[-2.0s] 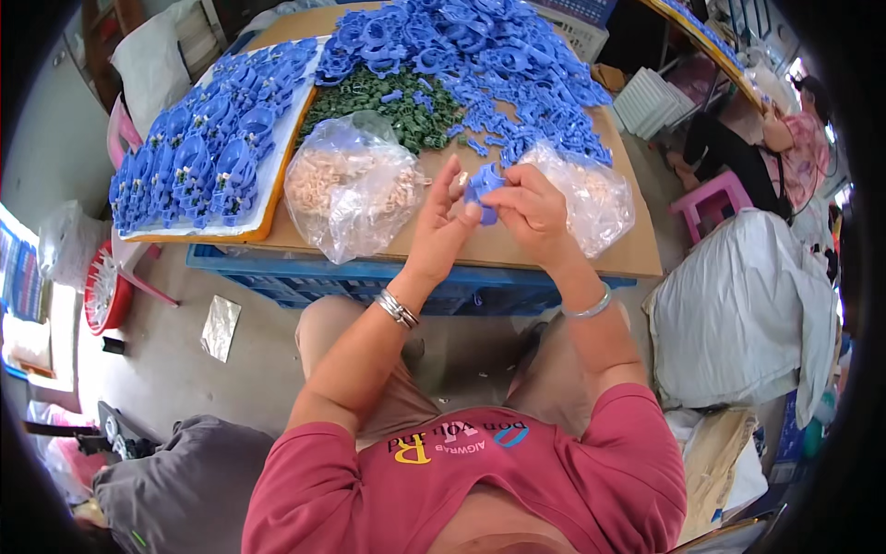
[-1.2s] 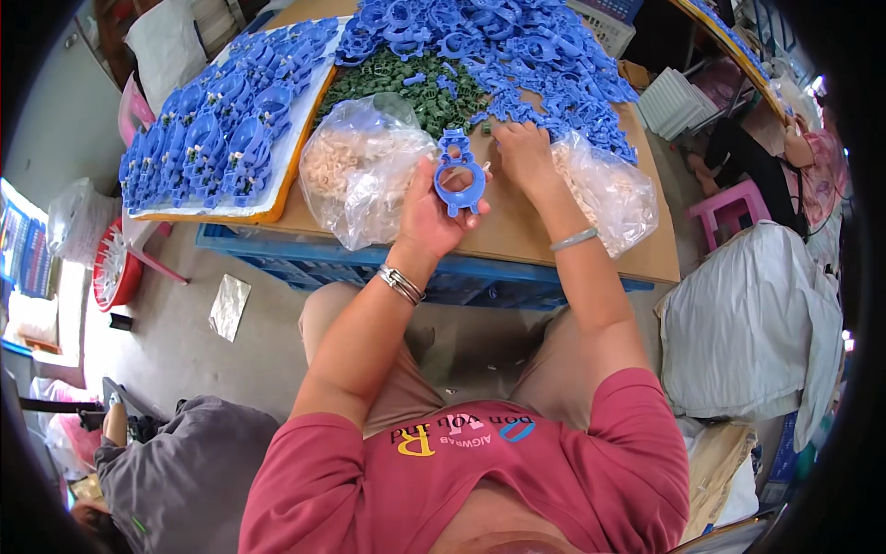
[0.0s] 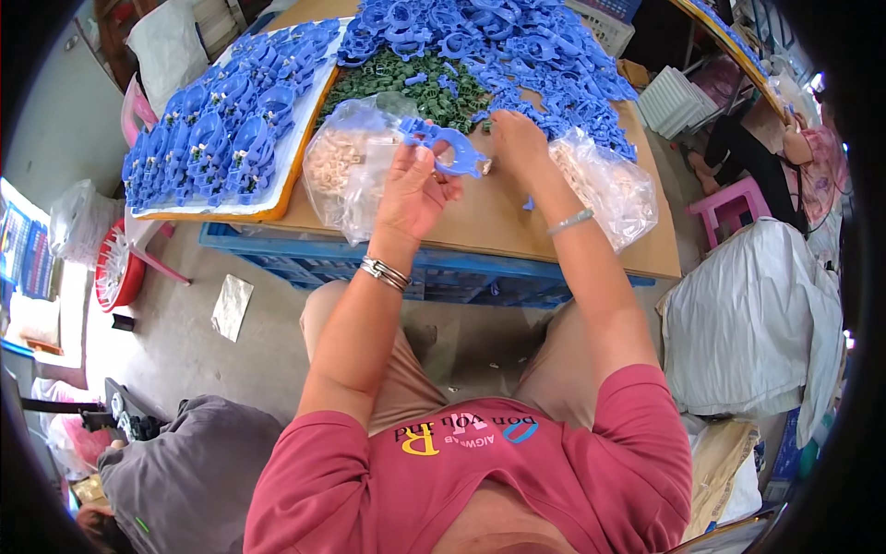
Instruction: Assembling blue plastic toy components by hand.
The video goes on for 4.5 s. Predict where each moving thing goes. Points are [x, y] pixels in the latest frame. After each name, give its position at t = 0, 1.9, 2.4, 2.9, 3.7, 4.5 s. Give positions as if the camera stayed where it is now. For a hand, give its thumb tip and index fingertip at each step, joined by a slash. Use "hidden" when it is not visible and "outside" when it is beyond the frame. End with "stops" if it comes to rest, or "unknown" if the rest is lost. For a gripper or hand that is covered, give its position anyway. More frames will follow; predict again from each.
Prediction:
blue ring-shaped toy shell: [443, 147] [484, 179] [493, 181] [488, 183] [494, 182] [486, 166]
dark green plastic insert: hidden [482, 194] [493, 180] stops
left hand: [423, 148]/[428, 127] [474, 169]/[490, 154] [479, 173]/[492, 167] [484, 174]/[488, 173] [486, 177]/[494, 171] [466, 165]/[480, 150]
right hand: [496, 129]/[498, 126] [495, 197]/[501, 195] [516, 192]/[512, 189] [508, 192]/[506, 188] [504, 199]/[500, 177] [500, 197]/[503, 183]

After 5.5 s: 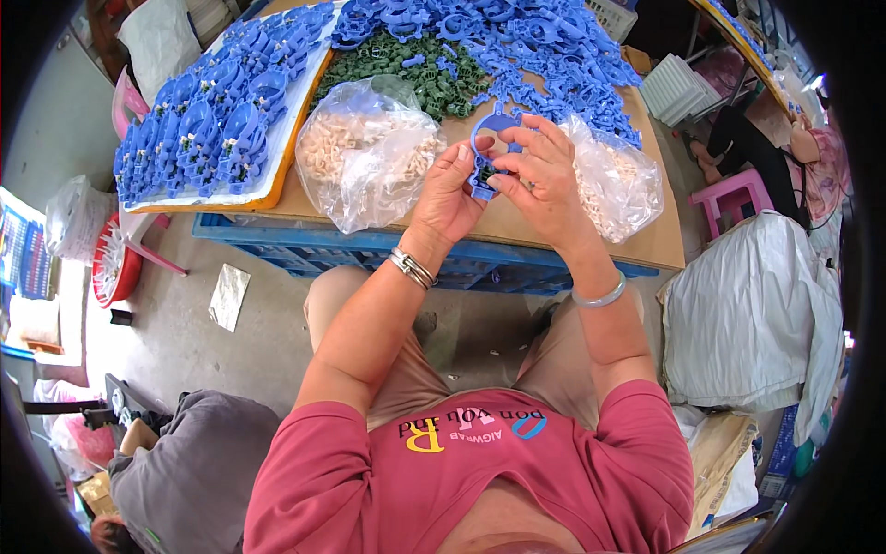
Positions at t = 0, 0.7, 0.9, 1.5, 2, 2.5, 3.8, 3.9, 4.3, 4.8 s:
blue ring-shaped toy shell: [491, 152] [450, 134] [468, 145] [499, 158] [448, 141] [438, 135] [481, 137] [493, 143] [521, 159] [524, 158]
dark green plastic insert: [486, 176] [450, 153] [461, 164] [490, 178] [445, 172] [436, 164] [480, 161] [491, 166] [518, 180] [521, 179]
small beige plastic hook: hidden hidden hidden hidden hidden hidden [555, 142] [552, 161] [542, 165] [537, 160]
left hand: [463, 146]/[485, 140] [418, 130]/[444, 130] [438, 137]/[466, 140] [464, 146]/[497, 157] [392, 145]/[454, 139] [389, 142]/[442, 132] [447, 137]/[482, 137] [459, 140]/[493, 141] [495, 154]/[523, 156] [500, 155]/[526, 156]
right hand: [496, 182]/[502, 165] [551, 159]/[549, 151] [533, 163]/[534, 139] [556, 119]/[548, 103] [388, 143]/[379, 141] [382, 166]/[378, 156] [564, 138]/[562, 120] [566, 155]/[563, 137] [555, 161]/[553, 147] [551, 162]/[548, 155]

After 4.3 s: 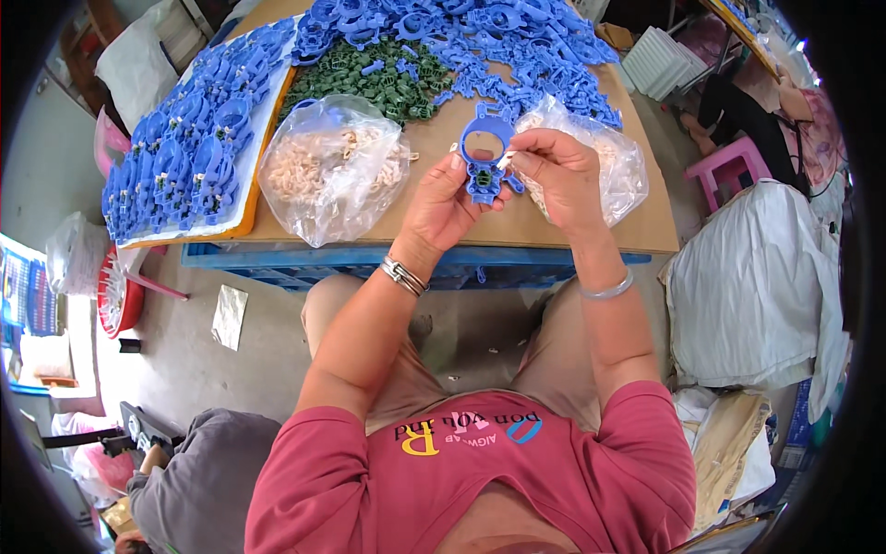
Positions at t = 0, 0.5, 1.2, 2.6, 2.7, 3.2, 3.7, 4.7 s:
small beige plastic hook: [505, 161] [498, 156] [486, 162] [482, 165] stops
right hand: [519, 155]/[515, 141] [515, 156]/[510, 150] [503, 166]/[501, 155] [499, 172]/[501, 166] [498, 173]/[499, 167] [494, 174]/[496, 168] [494, 172]/[500, 169] [491, 175]/[493, 171]

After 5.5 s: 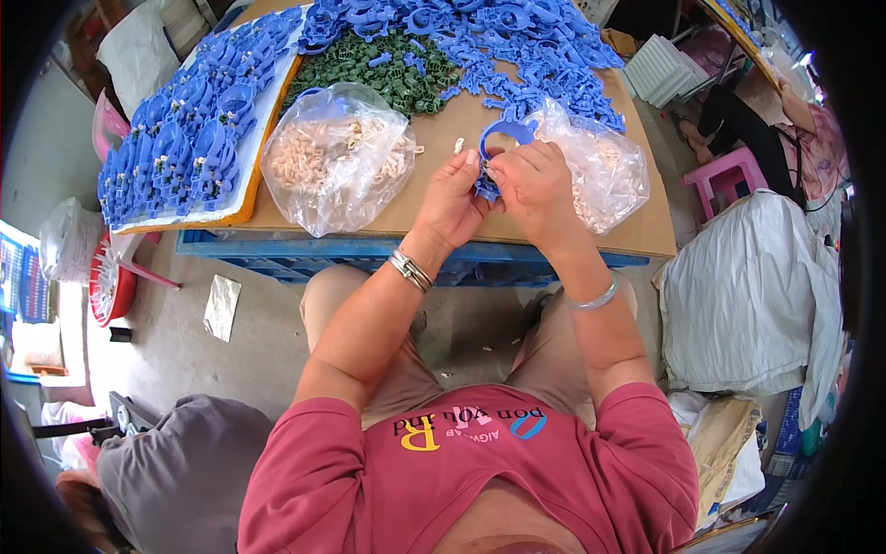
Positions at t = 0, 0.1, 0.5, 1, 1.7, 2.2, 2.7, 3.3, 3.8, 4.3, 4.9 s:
blue ring-shaped toy shell: [498, 154] [498, 155] [456, 133] [464, 134] [464, 134] [473, 135] [482, 140] stops
dark green plastic insert: hidden hidden [453, 154] [461, 157] [462, 156] [473, 157] [482, 162] [480, 163] [481, 163] hidden hidden
small beige plastic hook: [458, 150] [455, 149] [444, 144] [451, 148] [453, 146] [462, 150] [472, 157] [476, 157] [476, 159] hidden hidden
small beige plastic hook: hidden hidden hidden hidden hidden [526, 153] [497, 155] [493, 161] stops
left hand: [470, 149]/[496, 151] [466, 150]/[492, 151] [426, 135]/[450, 129] [432, 137]/[460, 131] [434, 137]/[460, 133] [446, 140]/[471, 132] [454, 146]/[477, 137] [461, 150]/[475, 136] [462, 153]/[476, 134] stops
right hand: [499, 171]/[498, 168] [498, 171]/[497, 168] [664, 118]/[664, 109] [575, 166]/[575, 165] [601, 135]/[598, 131] [539, 150]/[532, 146] [509, 157]/[504, 151] [500, 163]/[504, 154] [502, 161]/[506, 159] [502, 158]/[506, 160] [501, 148]/[502, 155]

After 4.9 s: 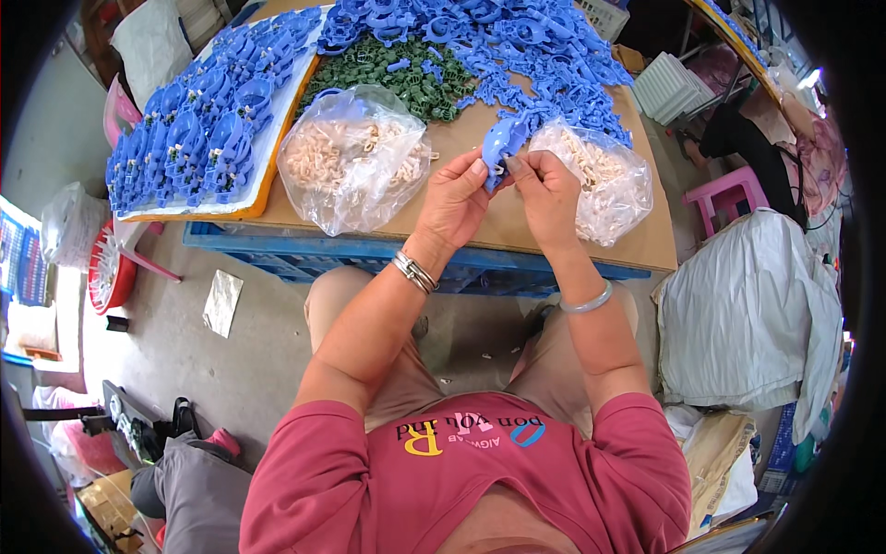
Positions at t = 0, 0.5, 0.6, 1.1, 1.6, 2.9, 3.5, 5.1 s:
blue ring-shaped toy shell: [501, 150] [503, 150] [504, 150] [494, 153] [506, 155] [499, 157] [465, 139] [496, 162]
dark green plastic insert: hidden hidden hidden [488, 174] hidden [485, 175] [461, 161] hidden
small beige plastic hook: [501, 169] [502, 172] [501, 171] [502, 171] hidden hidden [469, 157] hidden
left hand: [480, 165]/[494, 145] [482, 165]/[495, 148] [482, 164]/[496, 148] [464, 151]/[492, 152] [480, 157]/[499, 150] [480, 159]/[490, 148] [454, 149]/[465, 144] [488, 171]/[485, 154]
right hand: [514, 159]/[515, 165] [515, 166]/[514, 167] [514, 166]/[513, 167] [525, 156]/[528, 135] [509, 171]/[525, 125] [499, 172]/[512, 147] [540, 170]/[536, 161] [529, 150]/[518, 137]

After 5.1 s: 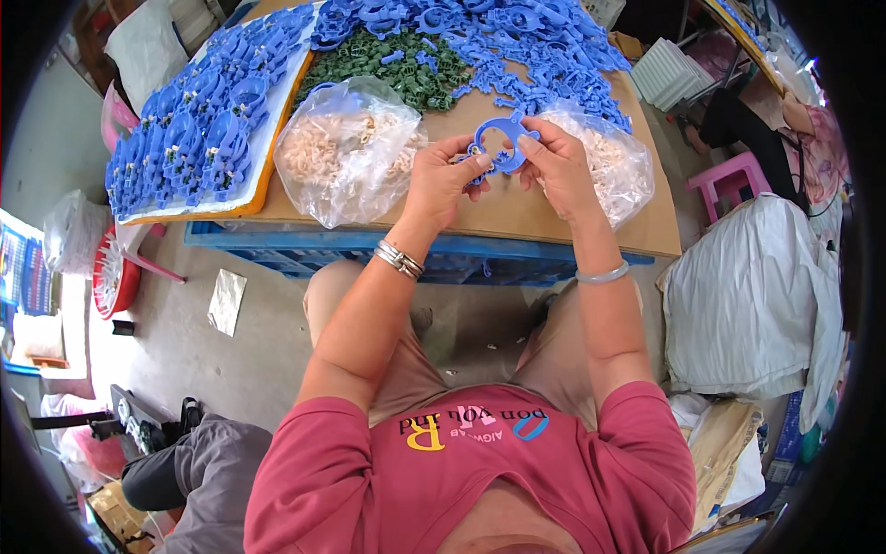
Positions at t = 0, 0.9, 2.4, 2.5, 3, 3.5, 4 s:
blue ring-shaped toy shell: [494, 150] [503, 146] [474, 133] [474, 133] [483, 139] [492, 141] [483, 133]
left hand: [486, 158]/[483, 142] [489, 170]/[492, 151] [457, 144]/[460, 138] [457, 144]/[461, 138] [464, 147]/[470, 140] [472, 153]/[477, 146] [465, 145]/[471, 136]
right hand: [527, 136]/[515, 123] [532, 127]/[523, 134] [514, 158]/[507, 142] [514, 157]/[508, 140] [504, 165]/[500, 159] [504, 165]/[501, 162] [499, 156]/[493, 154]

